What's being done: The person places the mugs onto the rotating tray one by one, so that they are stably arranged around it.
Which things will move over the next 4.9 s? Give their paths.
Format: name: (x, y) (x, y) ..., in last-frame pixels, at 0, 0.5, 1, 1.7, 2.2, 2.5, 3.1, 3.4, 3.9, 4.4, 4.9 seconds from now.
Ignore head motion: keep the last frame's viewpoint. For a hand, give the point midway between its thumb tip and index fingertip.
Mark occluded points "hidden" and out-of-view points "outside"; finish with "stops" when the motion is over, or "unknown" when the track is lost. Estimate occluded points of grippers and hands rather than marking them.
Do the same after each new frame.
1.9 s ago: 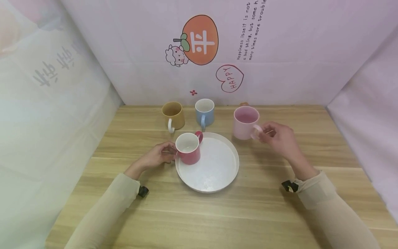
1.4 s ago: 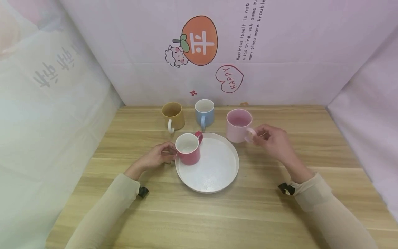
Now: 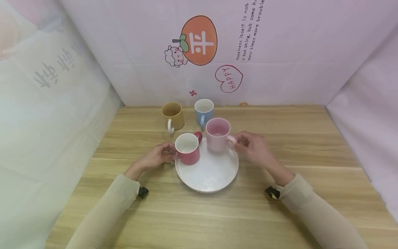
light pink mug: (218, 134) (212, 139) (210, 141) stops
left hand: (182, 154) (181, 154) (181, 155) (180, 155) (181, 155) (181, 155) (181, 155) (181, 155) (180, 155) (177, 149) (170, 137)
right hand: (237, 144) (232, 148) (230, 150) (227, 149) (228, 144) (229, 142) (229, 138) (229, 138) (234, 139) (236, 141) (236, 145)

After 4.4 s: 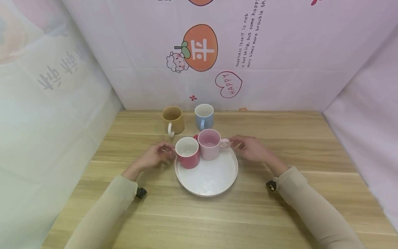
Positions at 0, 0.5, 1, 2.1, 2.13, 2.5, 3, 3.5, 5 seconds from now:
left hand: (177, 153) (171, 141) (169, 138) (169, 131) (169, 131) (172, 130) (173, 130) (171, 129) (169, 126)
right hand: (235, 145) (235, 149) (236, 150) (236, 151) (236, 151) (236, 151) (237, 153) (238, 155) (237, 157)

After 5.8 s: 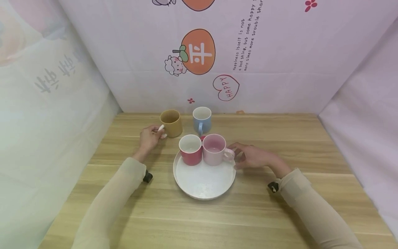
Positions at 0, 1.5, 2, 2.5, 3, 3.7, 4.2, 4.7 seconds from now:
mustard mug with white handle: (171, 124) (166, 127) (164, 127) (164, 129) (161, 132) (162, 138) (163, 143) (166, 148)
left hand: (167, 130) (160, 133) (159, 134) (157, 137) (154, 141) (153, 148) (153, 153) (155, 159)

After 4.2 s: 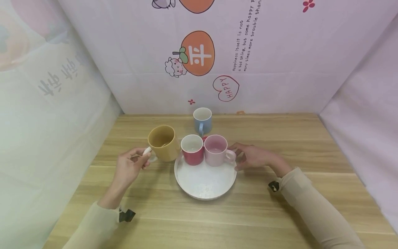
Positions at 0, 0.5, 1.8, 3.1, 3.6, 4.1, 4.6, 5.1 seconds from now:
mustard mug with white handle: (164, 143) (167, 148) (189, 161) (212, 170) (217, 173) stops
left hand: (154, 153) (156, 159) (176, 170) (200, 177) (205, 178) (207, 180) (208, 182) (205, 182)

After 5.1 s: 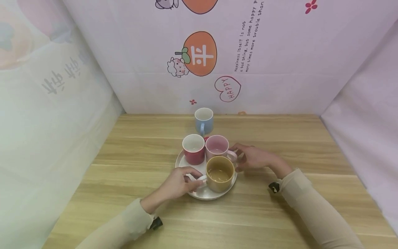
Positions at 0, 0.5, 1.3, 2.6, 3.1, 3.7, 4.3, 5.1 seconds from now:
left hand: (206, 182) (204, 184) (211, 186) (193, 170) (182, 157) (177, 144) (181, 136) (190, 130)

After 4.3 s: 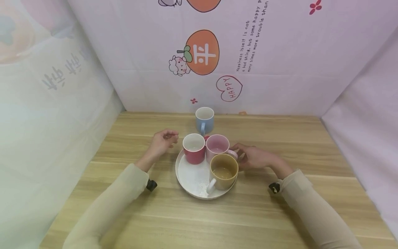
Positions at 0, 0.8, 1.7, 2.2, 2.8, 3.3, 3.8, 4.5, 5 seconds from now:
left hand: (182, 135) (190, 130) (197, 128) (197, 129) (201, 129) (203, 130) stops

